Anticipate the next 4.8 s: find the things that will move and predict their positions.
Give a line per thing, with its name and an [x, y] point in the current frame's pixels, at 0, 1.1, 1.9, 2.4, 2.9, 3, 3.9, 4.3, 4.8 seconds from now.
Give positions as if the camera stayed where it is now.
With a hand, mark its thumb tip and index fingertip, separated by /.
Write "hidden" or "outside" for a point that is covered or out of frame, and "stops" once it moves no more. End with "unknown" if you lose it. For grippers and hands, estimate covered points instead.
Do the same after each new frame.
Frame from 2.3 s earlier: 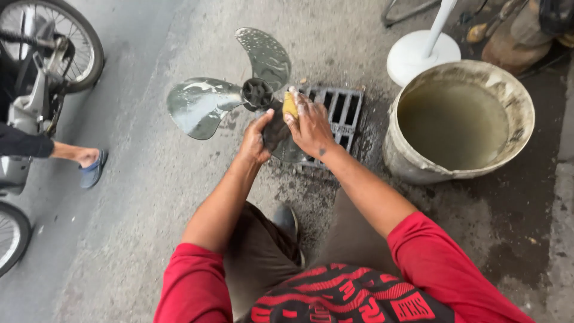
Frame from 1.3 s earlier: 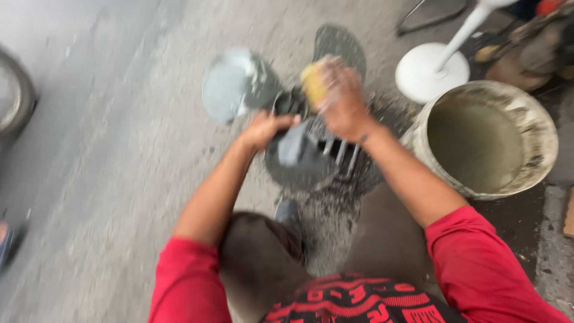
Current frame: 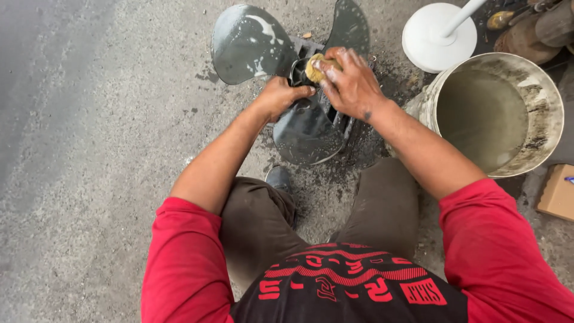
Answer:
translucent gray three-blade fan propeller: [307, 74] [327, 72] [320, 78] [311, 87] [316, 79] [312, 81] [314, 94] [308, 70] [306, 75]
yellow sponge: [320, 69] [338, 89] [337, 85] [330, 91] [333, 84] [334, 95] [336, 104] [334, 76] [317, 100]
left hand: [314, 91]/[300, 94] [318, 104]/[322, 64] [317, 91]/[319, 90] [312, 100]/[310, 98] [313, 85]/[315, 84] [312, 84]/[315, 84] [320, 92]/[319, 92] [305, 65]/[314, 69] [320, 72]/[316, 76]
right hand: [324, 85]/[322, 61] [333, 77]/[332, 86] [334, 94]/[336, 78] [331, 102]/[328, 95] [332, 94]/[330, 84] [331, 102]/[329, 87] [336, 110]/[326, 102] [332, 87]/[336, 69] [317, 112]/[312, 99]

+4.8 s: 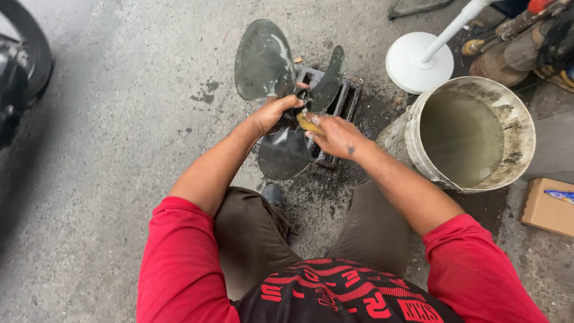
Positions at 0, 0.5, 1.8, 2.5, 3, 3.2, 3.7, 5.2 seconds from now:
translucent gray three-blade fan propeller: [299, 101] [304, 111] [307, 99] [307, 96] [310, 107] [316, 106] [296, 91] [266, 84]
yellow sponge: [309, 124] [316, 132] [309, 129] [314, 116] [312, 140] [322, 138] [317, 102] [353, 80]
left hand: [311, 99]/[308, 102] [306, 113]/[314, 100] [317, 100]/[317, 120] [314, 108]/[314, 73] [322, 114]/[325, 82] [323, 118]/[328, 81] [310, 112]/[298, 60] [276, 104]/[274, 93]
right hand: [309, 135]/[305, 123] [308, 133]/[304, 125] [302, 124]/[298, 116] [307, 120]/[309, 110] [308, 128]/[304, 125] [313, 126]/[309, 128] [311, 107]/[320, 91] [353, 76]/[352, 53]

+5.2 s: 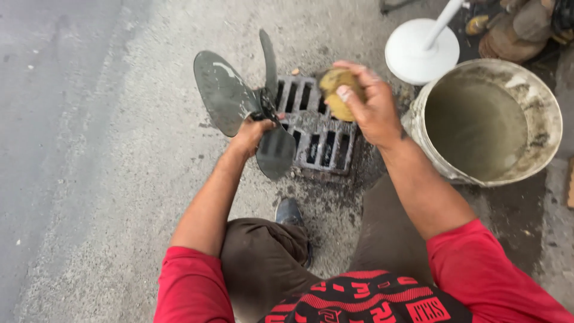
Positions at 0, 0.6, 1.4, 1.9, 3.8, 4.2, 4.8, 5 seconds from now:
translucent gray three-blade fan propeller: [262, 105] [273, 94] [287, 109] [269, 98] [251, 99] [266, 84] [266, 85] [271, 83]
yellow sponge: [340, 93] [291, 86] [299, 132] [319, 103] hidden hidden [427, 106] [416, 107]
left hand: [274, 124]/[272, 113] [286, 119]/[280, 98] [290, 126]/[286, 90] [286, 119]/[283, 109] [266, 115]/[264, 106] [279, 106]/[271, 106] [279, 105]/[270, 92] [283, 103]/[279, 90]
right hand: [339, 90]/[335, 67] [285, 91]/[293, 79] [288, 127]/[285, 123] [323, 97]/[315, 87] unknown

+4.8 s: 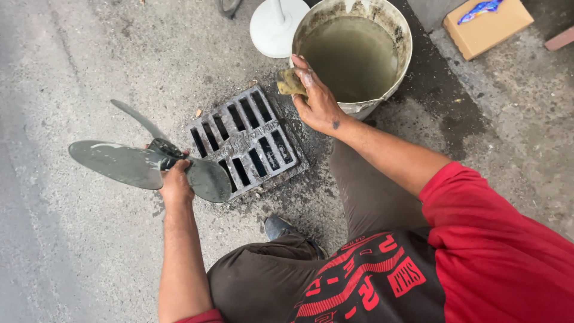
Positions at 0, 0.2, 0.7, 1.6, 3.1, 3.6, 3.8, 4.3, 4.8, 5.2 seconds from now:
translucent gray three-blade fan propeller: [165, 155] [167, 152] [168, 149] [206, 130] [239, 153] [214, 155] [201, 112] [226, 121] [230, 121] [237, 130]
yellow sponge: [291, 83] [285, 89] [303, 77] hidden [256, 138] [254, 130] [244, 125] [251, 146] [253, 112] [255, 122]
left hand: [188, 163]/[175, 157] [190, 159]/[180, 151] [190, 156]/[181, 149] [219, 145]/[218, 125] [247, 165]/[244, 137] [183, 158]/[220, 133] [195, 148]/[213, 132] [226, 136]/[221, 129] [230, 131]/[229, 131] [235, 143]/[240, 146]

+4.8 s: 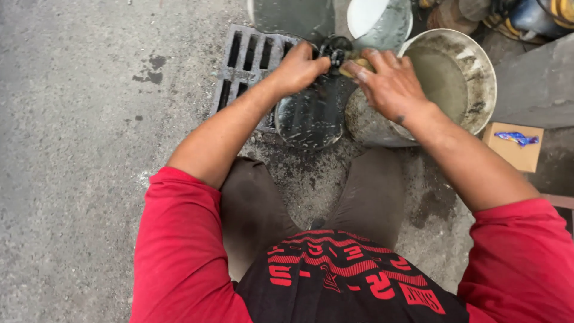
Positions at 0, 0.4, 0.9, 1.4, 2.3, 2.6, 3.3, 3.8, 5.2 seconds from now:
translucent gray three-blade fan propeller: [335, 56] [330, 70] [338, 70] [338, 68] [341, 53] [328, 58] [344, 61] [331, 28] [307, 43]
yellow sponge: [357, 67] [350, 76] [356, 79] [352, 85] [349, 75] [333, 76] [355, 72] [375, 68] [356, 78]
left hand: [330, 64]/[322, 64] [320, 79]/[316, 85] [325, 76]/[322, 77] [335, 78]/[332, 72] [339, 58]/[325, 67] [322, 65]/[314, 67] [332, 75]/[329, 69] [323, 43]/[312, 54] [299, 61]/[295, 37]
right hand: [361, 85]/[349, 66] [356, 84]/[347, 75] [352, 94]/[351, 82] [358, 91]/[355, 88] [347, 87]/[347, 83] [334, 94]/[332, 85] [345, 99]/[342, 89] [379, 60]/[374, 44] [350, 81]/[342, 74]

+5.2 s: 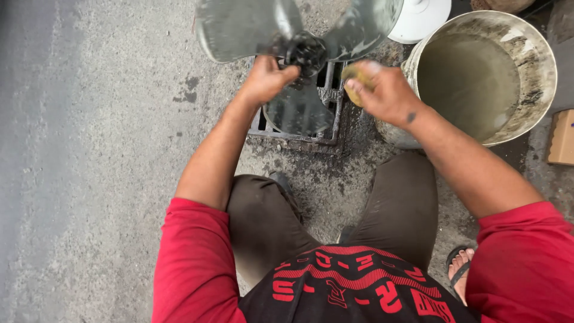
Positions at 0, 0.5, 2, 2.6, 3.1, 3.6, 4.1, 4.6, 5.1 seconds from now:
translucent gray three-blade fan propeller: [305, 54] [297, 55] [310, 55] [301, 64] [299, 55] [287, 50] [302, 51] [315, 64] [320, 73]
yellow sponge: [357, 83] hidden [314, 93] [311, 85] [308, 78] [290, 80] [324, 49] [319, 60] [326, 69]
left hand: [297, 73]/[293, 49] [300, 67]/[279, 50] [327, 68]/[331, 66] [322, 65]/[322, 81] [296, 46]/[328, 57] [295, 62]/[310, 55] [314, 65]/[303, 72] [318, 78]/[325, 82] [325, 88]/[328, 73]
right hand: [350, 86]/[342, 79] [288, 117]/[295, 98] [316, 93]/[314, 80] [313, 107]/[309, 79] [313, 86]/[305, 67] [299, 76]/[296, 60] [319, 53]/[325, 48] [318, 71]/[316, 52] [338, 85]/[329, 70]

